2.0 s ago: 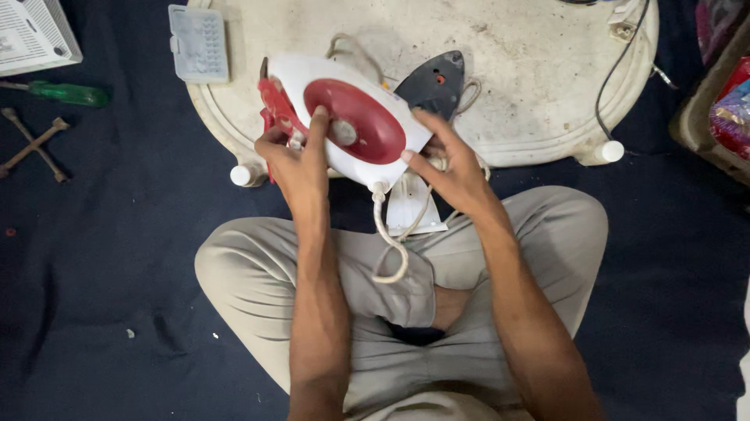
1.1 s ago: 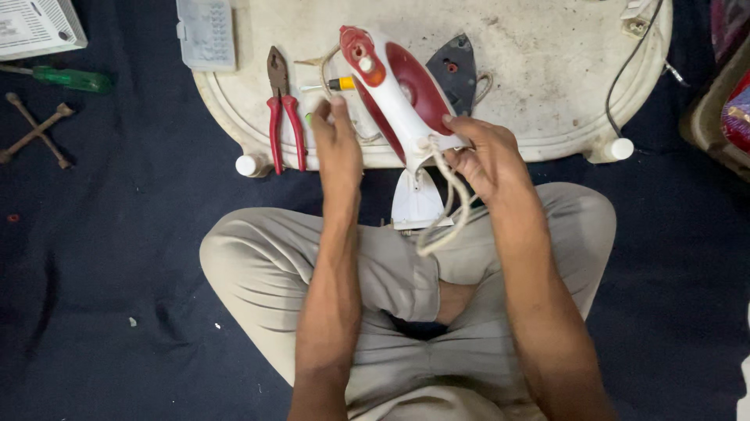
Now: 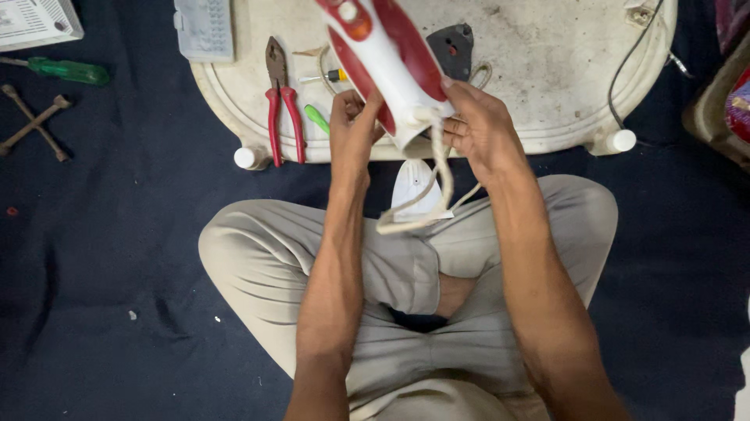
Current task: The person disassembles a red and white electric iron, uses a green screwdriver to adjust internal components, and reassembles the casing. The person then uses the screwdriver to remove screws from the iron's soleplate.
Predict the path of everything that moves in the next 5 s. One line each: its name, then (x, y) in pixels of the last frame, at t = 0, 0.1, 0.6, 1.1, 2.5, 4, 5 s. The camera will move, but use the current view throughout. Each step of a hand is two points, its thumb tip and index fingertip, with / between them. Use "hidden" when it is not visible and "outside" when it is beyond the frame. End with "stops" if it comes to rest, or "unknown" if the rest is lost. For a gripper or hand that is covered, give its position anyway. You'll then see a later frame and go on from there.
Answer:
red and white iron body with cord: (390, 64) (406, 68) (465, 66) (467, 71) (454, 60) stops
left hand: (376, 88)/(373, 96) (380, 87)/(377, 85) (396, 108)/(408, 71) (392, 127)/(395, 101) (414, 112)/(418, 106) (418, 117)/(422, 106) (397, 111)/(395, 101)
right hand: (448, 83)/(430, 90) (454, 85)/(438, 87) (498, 103)/(482, 88) (508, 81)/(492, 75) (511, 100)/(500, 103) (505, 83)/(502, 93) (505, 81)/(501, 83)

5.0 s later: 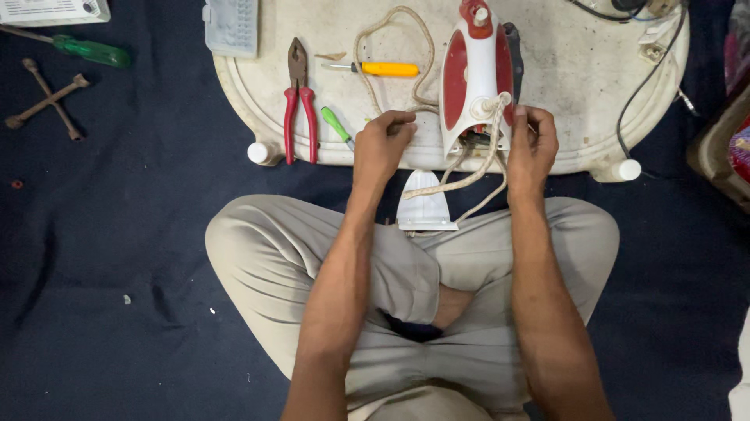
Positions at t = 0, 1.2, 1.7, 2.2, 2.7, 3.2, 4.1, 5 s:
red and white iron body with cord: (477, 78) (460, 64) (450, 63) (453, 63) (443, 74) (427, 65) (426, 67) (423, 59)
dark grey iron soleplate: (516, 68) (500, 60) (502, 65) (513, 65) (522, 60) (511, 65) stops
left hand: (413, 123)/(411, 113) (436, 135)/(427, 101) (424, 121)/(415, 108) (422, 123)/(410, 94) (357, 90)/(362, 71) (464, 157)/(464, 100) (459, 156)/(466, 104) (458, 134)/(452, 86)
right hand: (522, 104)/(518, 106) (497, 113)/(499, 95) (492, 105)/(493, 93) (491, 120)/(510, 104) (487, 122)/(517, 100) (477, 127)/(511, 97) (485, 133)/(515, 80) (489, 116)/(509, 85)

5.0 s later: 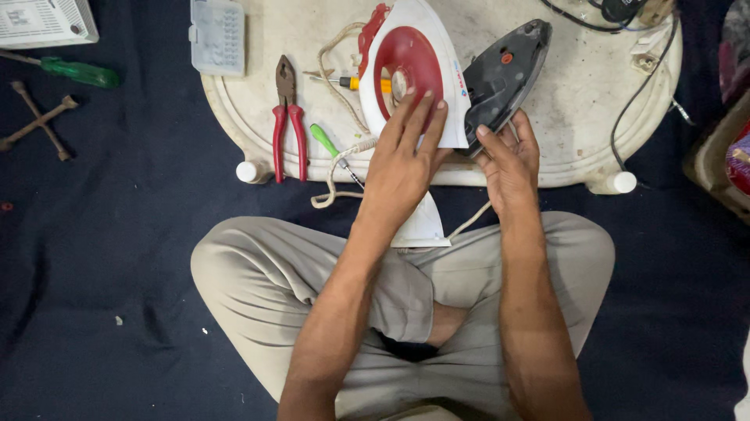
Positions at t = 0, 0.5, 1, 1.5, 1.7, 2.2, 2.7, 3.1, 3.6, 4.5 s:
red and white iron body with cord: (410, 76) (408, 67) (410, 70) (407, 67) (400, 68) (387, 76) stops
dark grey iron soleplate: (502, 84) (501, 91) (503, 103) (496, 114) (492, 116) (486, 116) (483, 114) (483, 116) (489, 115) (491, 117)
small light green screwdriver: (334, 153) (334, 153) (334, 153) (334, 153) (334, 153) (318, 130) (312, 128) (388, 114) (466, 124) (470, 120)
left hand: (447, 150)/(440, 102) (444, 140)/(433, 95) (448, 139)/(438, 96) (439, 141)/(443, 101) (434, 151)/(445, 114) (324, 126)/(302, 123) (330, 132)/(303, 137) (408, 131)/(390, 119) (458, 145)/(458, 121) (446, 137)/(453, 109)
right hand: (480, 130)/(499, 99) (476, 131)/(500, 105) (473, 134)/(500, 112) (466, 141)/(480, 129) (454, 143)/(462, 149) (448, 145)/(473, 163) (481, 130)/(484, 131) (468, 131)/(463, 117) (457, 147)/(460, 126) (457, 144)/(459, 124)

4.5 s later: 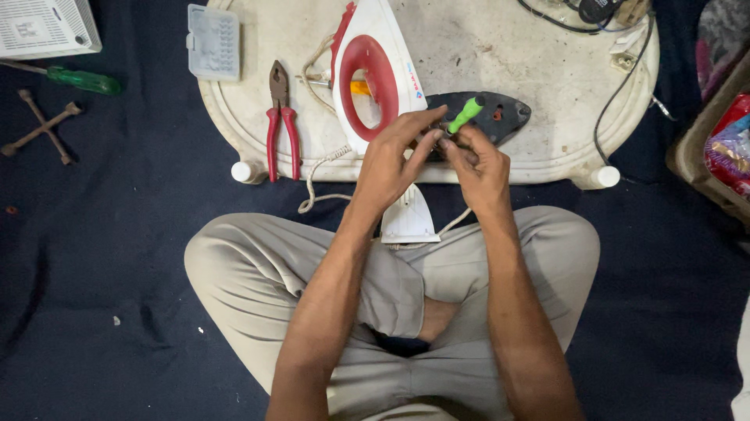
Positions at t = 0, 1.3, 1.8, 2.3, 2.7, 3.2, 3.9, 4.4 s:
small light green screwdriver: (459, 120) (459, 134) (457, 137) (455, 140) (457, 128) stops
left hand: (435, 135)/(440, 109) (457, 147)/(459, 116) (448, 151)/(462, 116) (452, 155)/(467, 115) (452, 142)/(461, 103) (454, 143)/(457, 109) stops
right hand: (448, 144)/(450, 125) (450, 151)/(452, 144) (443, 153)/(442, 145) stops

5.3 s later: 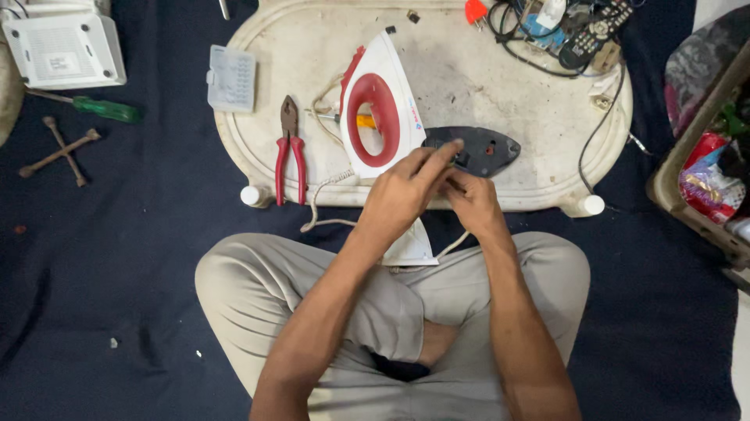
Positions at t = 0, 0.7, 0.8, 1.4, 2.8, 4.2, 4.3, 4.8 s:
small light green screwdriver: hidden hidden hidden (444, 168) (451, 154) (467, 160) stops
left hand: (446, 178)/(456, 143) (439, 188)/(454, 153) (446, 191)/(457, 159) (445, 181)/(438, 155) (418, 181)/(422, 180) (458, 176)/(477, 146) (462, 174)/(477, 150) (450, 178)/(473, 137)

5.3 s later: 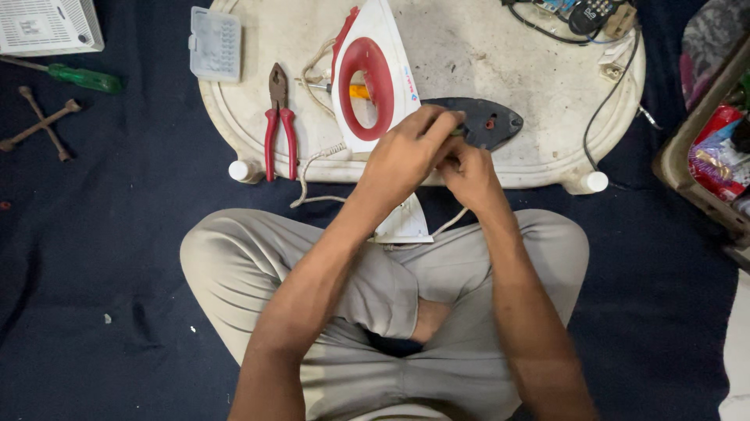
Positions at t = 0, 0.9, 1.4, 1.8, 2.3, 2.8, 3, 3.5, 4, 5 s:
dark grey iron soleplate: (471, 122) (472, 121) (473, 120) (473, 118) (474, 119) (472, 119) (471, 119) (471, 121) (474, 122) (475, 103)
small light green screwdriver: (457, 133) (454, 131) (458, 133) (457, 135) (456, 130) (448, 139) (446, 136) (446, 144) (443, 141) hidden
left hand: (455, 143)/(459, 117) (454, 143)/(459, 113) (458, 143)/(467, 116) (461, 147)/(463, 120) (456, 139)/(466, 114) (456, 147)/(456, 123) (458, 142)/(446, 124) (461, 149)/(447, 129) (454, 149)/(440, 135) (438, 148)/(436, 134)
right hand: (438, 156)/(438, 149) (436, 155)/(441, 146) (441, 152)/(440, 141) (441, 153)/(441, 144) (440, 155)/(438, 146) (438, 155)/(440, 145) (434, 154)/(437, 146) (436, 156)/(438, 143) (429, 159)/(438, 142) (441, 144)/(445, 130)

